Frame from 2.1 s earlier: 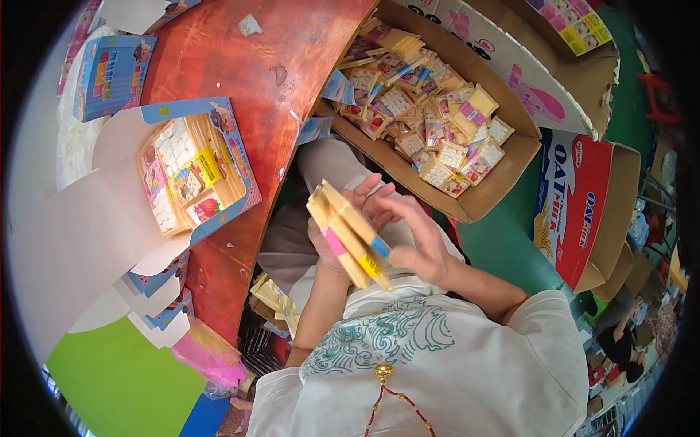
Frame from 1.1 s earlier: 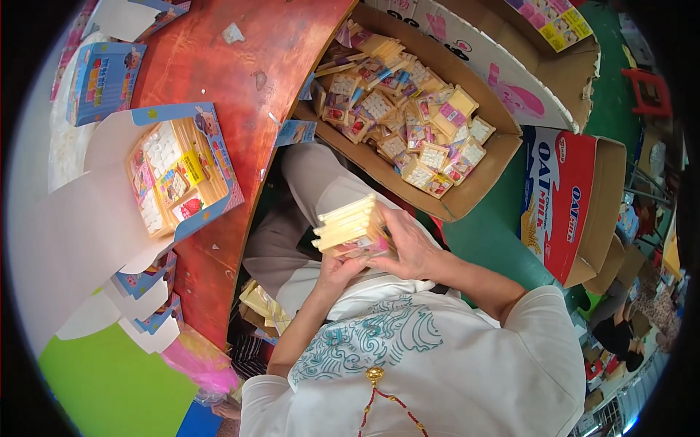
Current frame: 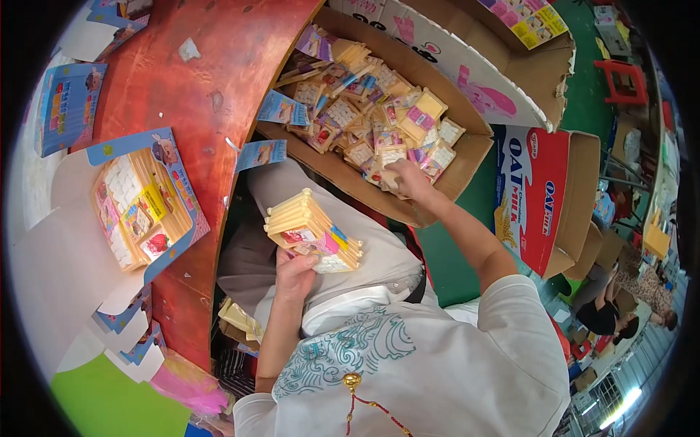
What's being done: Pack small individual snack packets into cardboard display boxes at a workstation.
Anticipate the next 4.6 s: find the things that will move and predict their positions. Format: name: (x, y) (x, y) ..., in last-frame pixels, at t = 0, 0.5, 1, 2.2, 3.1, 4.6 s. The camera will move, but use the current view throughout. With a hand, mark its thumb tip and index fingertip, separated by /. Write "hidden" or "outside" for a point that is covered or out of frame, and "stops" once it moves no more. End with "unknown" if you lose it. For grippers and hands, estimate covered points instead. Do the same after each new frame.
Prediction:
stack of yellow snack trays: (326, 222) (334, 211) (298, 220) (300, 253) (341, 250) (129, 166)
snack tray with yellow label: (390, 167) (368, 190) (330, 211) hidden hidden hidden
snack tray with strawberry picture: (388, 138) (388, 144) (388, 147) (314, 246) hidden hidden
right hand: (399, 180)/(388, 168) (363, 164)/(348, 151) (383, 178)/(387, 167) (335, 240)/(326, 224) (351, 297)/(333, 236) (85, 204)/(97, 192)

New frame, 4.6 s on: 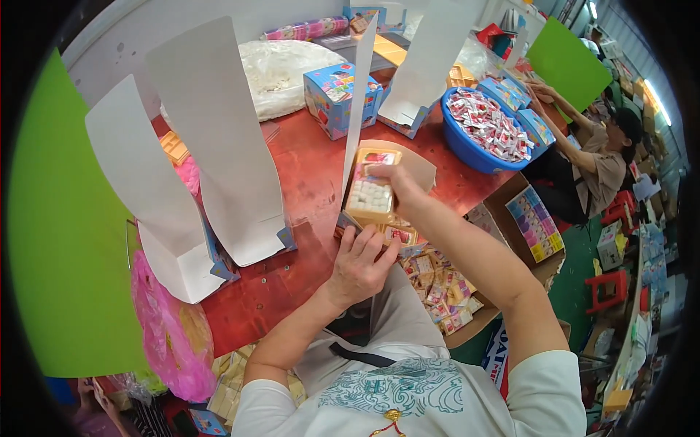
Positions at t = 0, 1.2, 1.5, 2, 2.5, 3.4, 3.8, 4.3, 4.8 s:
stack of yellow snack trays: (372, 186) (367, 184) (359, 184) (356, 189) (350, 192) stops
snack tray with blue label: hidden hidden hidden hidden hidden (438, 301) (447, 299) (440, 285) (441, 285)
snack tray with pink label: hidden hidden hidden hidden hidden (466, 287) (466, 287) (449, 299) (443, 289)
left hand: (382, 258)/(395, 241) (369, 187)/(368, 175) (372, 176)/(366, 163) (364, 175)/(357, 162) (352, 189)/(350, 161) (446, 304)/(459, 285) (437, 306)/(439, 303) (432, 290)/(432, 286) (432, 287)/(432, 282)
right hand: (371, 169)/(364, 173) (372, 187)/(370, 194) (370, 184)/(367, 192) (364, 199)/(354, 195) (431, 217)/(418, 207) (436, 316)/(439, 313) (462, 290)/(456, 292) (454, 296)/(465, 295) (437, 303)/(444, 285)

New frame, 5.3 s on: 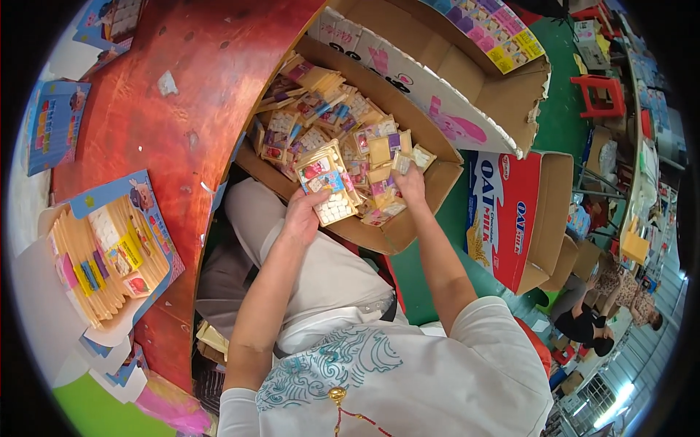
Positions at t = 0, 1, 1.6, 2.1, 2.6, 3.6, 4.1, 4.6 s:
snack tray with blue label: (326, 188) (315, 189) (282, 276) (219, 95) (214, 38) stops
snack tray with pink label: (346, 181) (329, 180) (299, 247) (216, 79) (172, 108) stops
snack tray with purple label: (401, 167) (375, 172) (363, 199) (369, 219) (271, 263) (251, 311) (244, 326) (237, 328)
left hand: (326, 191)/(328, 175) (310, 197)/(314, 174) (285, 284)/(278, 240) (203, 89)/(178, 72) (259, 286)/(234, 211) (248, 330)/(243, 278) (254, 302)/(251, 273) (257, 309)/(250, 285)
right hand: (390, 175)/(403, 158) (388, 179)/(387, 153) (385, 203)/(368, 163) (395, 213)/(381, 173) (320, 225)/(304, 170) (285, 259)/(285, 253) (267, 277)/(261, 276) (269, 297)/(263, 300)

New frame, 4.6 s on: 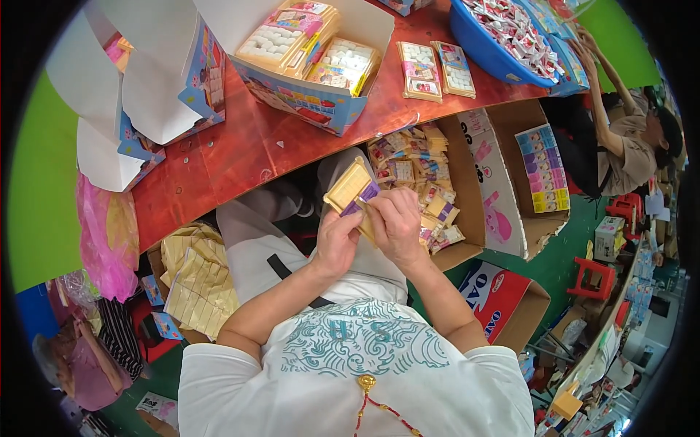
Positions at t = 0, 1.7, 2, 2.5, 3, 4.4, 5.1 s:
snack tray with purple label: (357, 197) (354, 190) (353, 193) (366, 213) (382, 219) (411, 72) (412, 69)
left hand: (357, 207)/(365, 190) (332, 189)/(355, 180) (335, 187)/(359, 180) (361, 202)/(369, 192) (373, 199)/(389, 196) (397, 65)/(395, 53) (395, 62)/(386, 47)
right hand: (373, 207)/(374, 202) (353, 220)/(350, 195) (364, 233)/(360, 210) (376, 213)/(377, 208) (405, 223)/(404, 211) (451, 70)/(458, 71) (473, 60)/(481, 52)

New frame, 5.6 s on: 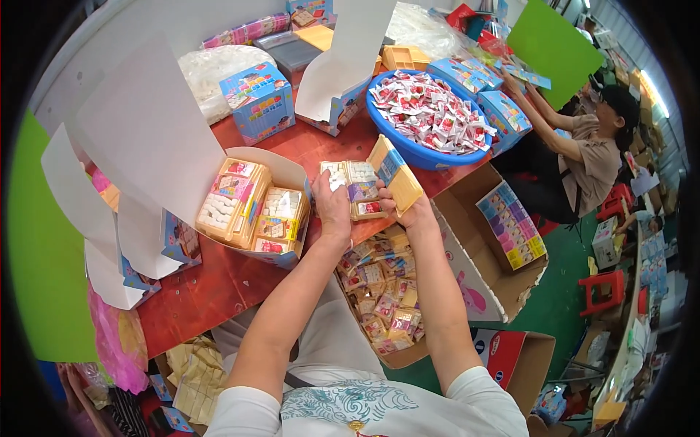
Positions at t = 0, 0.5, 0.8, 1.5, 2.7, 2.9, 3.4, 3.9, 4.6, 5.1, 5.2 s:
snack tray with blue label: (394, 175) (382, 180) stops
snack tray with purple label: (364, 190) (376, 185) (383, 182) (399, 175) stops
snack tray with pink label: hidden hidden hidden (402, 322) (373, 308) (371, 307) (359, 306) (359, 318) (353, 314) (364, 317) (372, 312)
snack tray with pink label: hidden hidden hidden hidden (402, 324) (391, 330) (372, 324) (411, 304) (391, 309) (366, 315) (373, 310)
left hand: (341, 185)/(327, 171) (339, 185)/(332, 171) (341, 188)/(340, 176) (356, 316)/(362, 306) (371, 308)/(374, 297) (370, 308)/(372, 296) (359, 309)/(359, 296) (357, 312)/(360, 301) (346, 305)/(354, 293) (358, 315)/(364, 293) (365, 310)/(369, 286)
right hand: (397, 174)/(383, 173) (401, 173)/(399, 164) (396, 178)/(401, 167) (406, 316)/(407, 319) (407, 324)/(412, 318) (400, 329)/(407, 330) (382, 327)/(386, 324) (411, 309)/(416, 302) (397, 323)/(397, 312) (373, 316)/(374, 301) (377, 312)/(375, 298)

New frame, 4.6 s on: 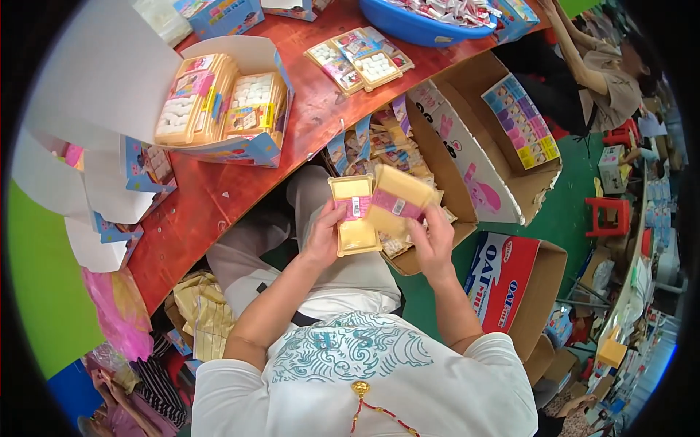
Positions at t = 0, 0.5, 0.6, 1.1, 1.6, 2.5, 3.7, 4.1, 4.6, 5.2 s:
snack tray with purple label: (390, 50) (390, 50) (390, 50) hidden hidden hidden (366, 47) (359, 67) (360, 134) (348, 138)
snack tray with pink label: (355, 215) (368, 217) (376, 209) (411, 78) (401, 54) (345, 146) (333, 151) (334, 134) (333, 122) hidden
snack tray with pink label: (399, 203) (370, 215) (377, 207) (413, 75) (401, 53) (343, 147) (341, 162) (344, 143) (342, 127) hidden
left hand: (346, 204)/(354, 191) (360, 214)/(365, 189) (368, 207)/(370, 179) (357, 77)/(349, 60) (362, 37)/(377, 43) (326, 136)/(345, 119) (335, 164)/(326, 129) (336, 148)/(326, 113) (354, 141)/(347, 115) (339, 143)/(342, 116)
right hand: (407, 221)/(406, 207) (378, 215)/(377, 198) (382, 208)/(378, 193) (413, 75)/(412, 66) (404, 45)/(395, 38) (360, 135)/(342, 114) (374, 53)/(397, 48) (382, 78)/(391, 65) (380, 181)/(378, 141) (366, 175)/(368, 144)

